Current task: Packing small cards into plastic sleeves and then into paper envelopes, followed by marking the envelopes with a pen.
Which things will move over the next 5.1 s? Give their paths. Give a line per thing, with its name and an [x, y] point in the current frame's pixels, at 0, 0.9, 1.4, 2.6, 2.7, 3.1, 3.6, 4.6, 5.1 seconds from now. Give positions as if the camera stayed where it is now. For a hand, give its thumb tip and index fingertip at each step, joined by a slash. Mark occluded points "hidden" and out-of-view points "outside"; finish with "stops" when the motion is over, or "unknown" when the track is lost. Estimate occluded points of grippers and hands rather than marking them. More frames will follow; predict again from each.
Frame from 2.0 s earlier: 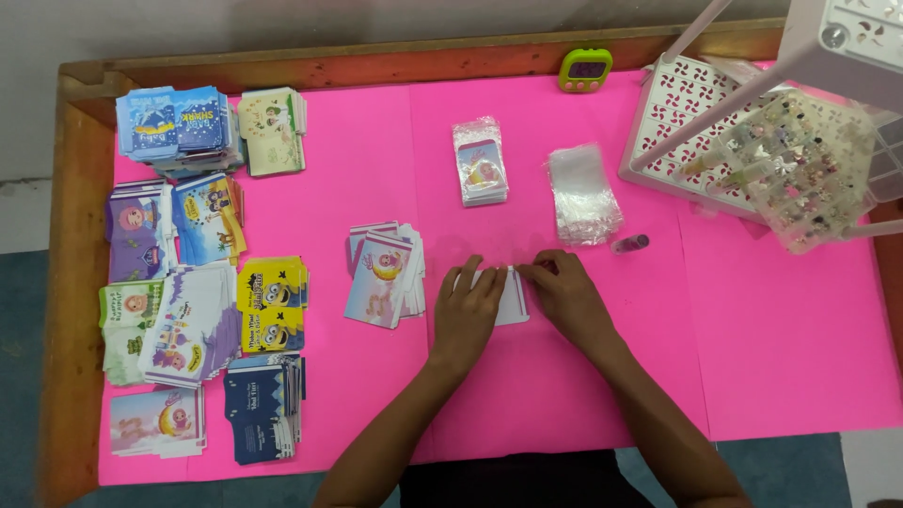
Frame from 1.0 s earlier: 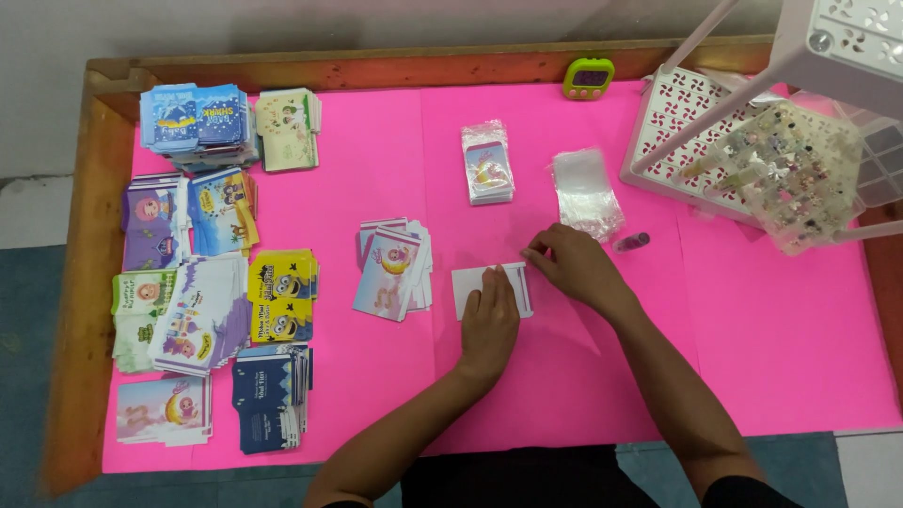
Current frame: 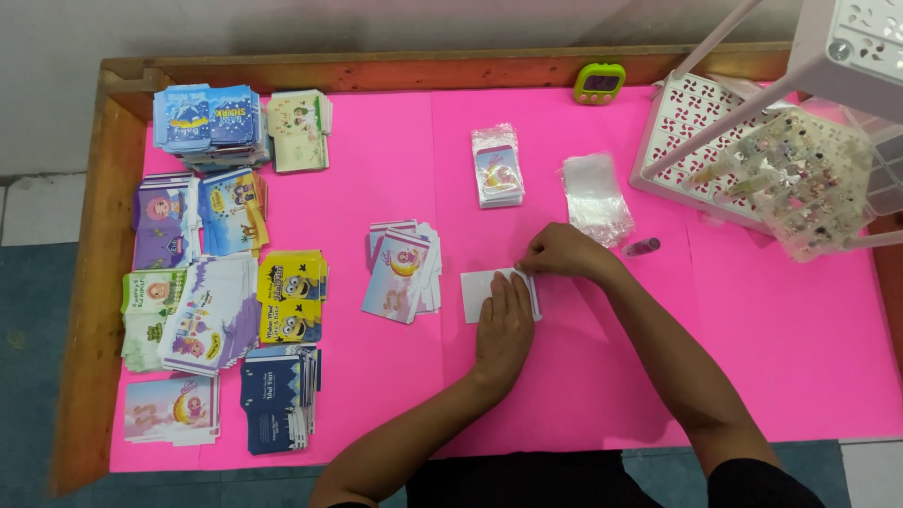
small paper envelope with girl-on-moon print: [498, 295] [497, 295] [500, 294] [500, 294] [502, 293] [511, 293] [511, 283] [543, 230] [540, 225]
left hand: [517, 298]/[514, 278] [514, 298]/[513, 283] [511, 300]/[511, 279] [512, 298]/[513, 275] [513, 297]/[511, 273] [517, 283]/[510, 262] [519, 277]/[514, 255] [522, 261]/[520, 269] [521, 263]/[517, 263]
right hand: [525, 270]/[536, 276] [506, 272]/[518, 278] [536, 269]/[546, 275] [534, 267]/[540, 265] [528, 280]/[533, 266] [533, 283]/[533, 267] [531, 277]/[531, 263] [527, 258]/[532, 256] [550, 249]/[557, 252]

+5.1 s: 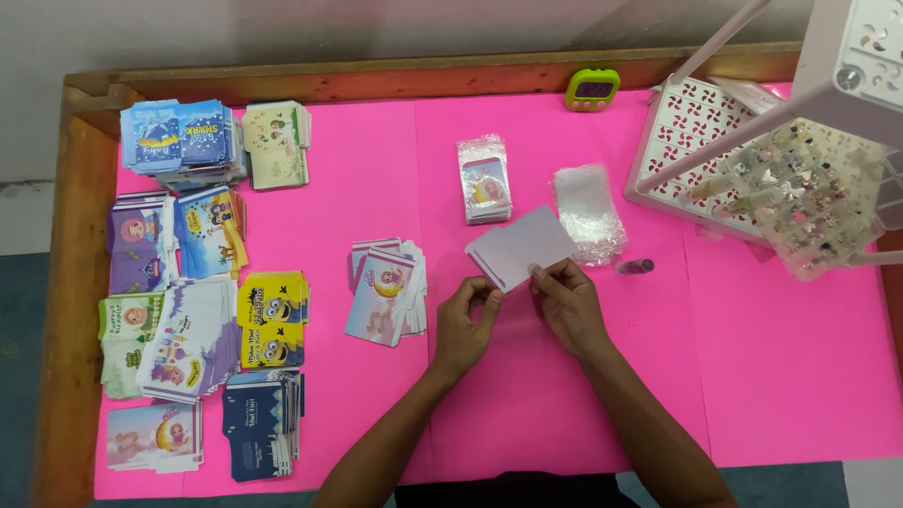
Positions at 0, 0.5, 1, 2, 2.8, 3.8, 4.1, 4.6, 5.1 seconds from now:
small paper envelope with girl-on-moon print: [522, 248] [517, 257] [523, 254] [515, 250] [515, 254] [506, 269] [511, 272] stops
right hand: [534, 272]/[541, 276] [503, 294]/[509, 289] [508, 290]/[517, 291] [548, 265]/[547, 267] [534, 271]/[544, 252] [516, 281]/[525, 251] [512, 283]/[525, 255] [510, 286]/[513, 265] [512, 284]/[516, 278]

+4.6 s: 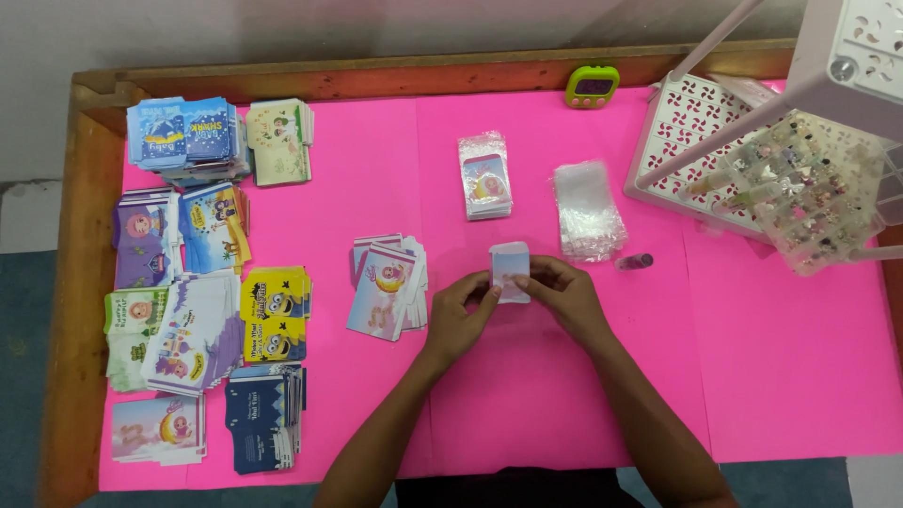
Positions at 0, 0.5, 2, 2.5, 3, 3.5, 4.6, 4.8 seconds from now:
left hand: [503, 286]/[504, 277] [494, 285]/[493, 276] [486, 279]/[484, 271] [493, 287]/[492, 278] [492, 286]/[489, 279] [493, 289]/[493, 280] stops
right hand: [511, 281]/[515, 261] [513, 279]/[518, 274] [515, 297]/[520, 266] [513, 284]/[517, 271] [515, 281]/[517, 270] [521, 280]/[528, 277] stops

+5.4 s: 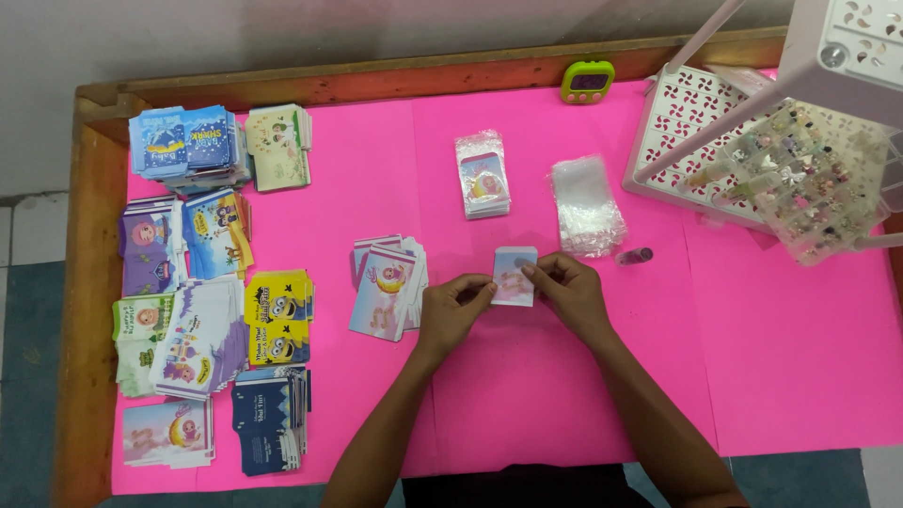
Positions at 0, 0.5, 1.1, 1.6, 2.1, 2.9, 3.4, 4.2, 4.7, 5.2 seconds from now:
small paper envelope with girl-on-moon print: [514, 277] [511, 274] [507, 270] [504, 266] [501, 263] [497, 314] [503, 318] [495, 281] [503, 308] [492, 314]
right hand: [522, 270]/[527, 275] [517, 277]/[526, 282] [514, 288]/[521, 279] [512, 290]/[520, 266] [529, 268]/[525, 257] [502, 297]/[496, 297] [507, 294]/[497, 298] [520, 276]/[504, 290] [509, 287]/[502, 303] [502, 298]/[505, 313]

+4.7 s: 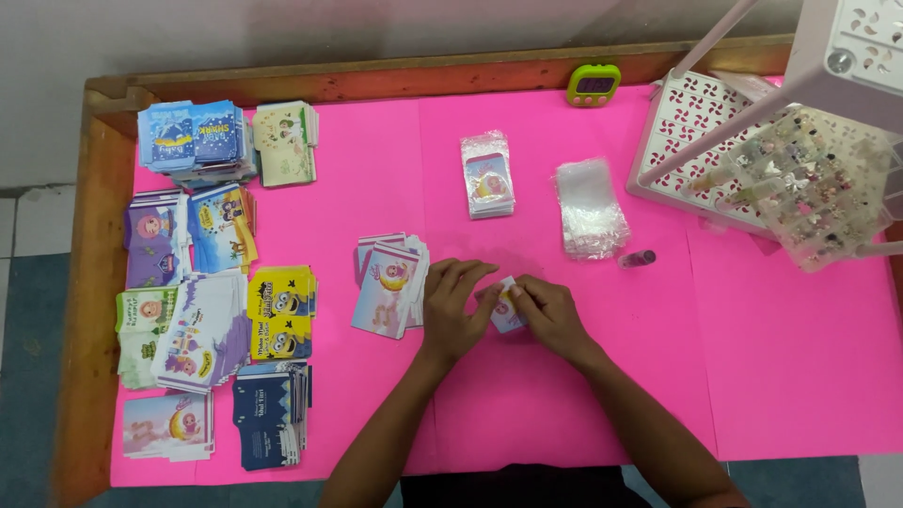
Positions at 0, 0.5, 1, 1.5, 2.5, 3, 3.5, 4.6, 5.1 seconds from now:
small paper envelope with girl-on-moon print: [508, 306] [496, 313] [490, 291] [510, 268] [509, 274] [502, 281] [512, 323] [515, 268] [513, 264]
left hand: [499, 281]/[495, 265] [492, 280]/[490, 286] [472, 263]/[474, 266] [502, 276]/[495, 282] [497, 280]/[492, 280] [477, 264]/[468, 259] [503, 291]/[502, 288] [504, 284]/[498, 293] [502, 282]/[499, 292]
right hand: [514, 286]/[506, 302] [507, 297]/[509, 312] [503, 294]/[504, 280] [508, 292]/[522, 255] [539, 265]/[532, 248] [522, 278]/[523, 272] [509, 299]/[501, 305] [510, 293]/[519, 269] [519, 289]/[531, 258]

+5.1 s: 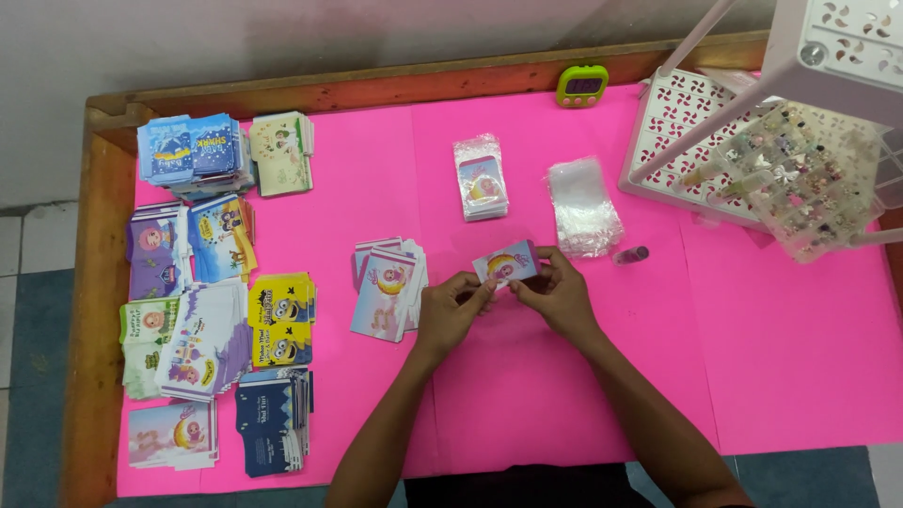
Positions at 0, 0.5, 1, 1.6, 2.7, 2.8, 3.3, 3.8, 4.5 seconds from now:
small paper envelope with girl-on-moon print: [505, 265] [504, 275] [499, 301] [497, 320] [506, 317] [505, 320] [472, 289] [500, 286] [507, 276]
left hand: [494, 283]/[492, 293] [486, 285]/[483, 290] [487, 285]/[486, 281] [498, 292]/[496, 290] [506, 292]/[497, 285] [500, 292]/[496, 294] [445, 263]/[450, 273] [481, 279]/[463, 258] [505, 295]/[502, 278]
right hand: [512, 290]/[524, 259] [537, 262]/[533, 243] [507, 286]/[502, 277] [505, 296]/[497, 301] [501, 293]/[494, 295] [502, 298]/[497, 300] [521, 289]/[516, 295] [513, 276]/[528, 250] [531, 252]/[565, 220]

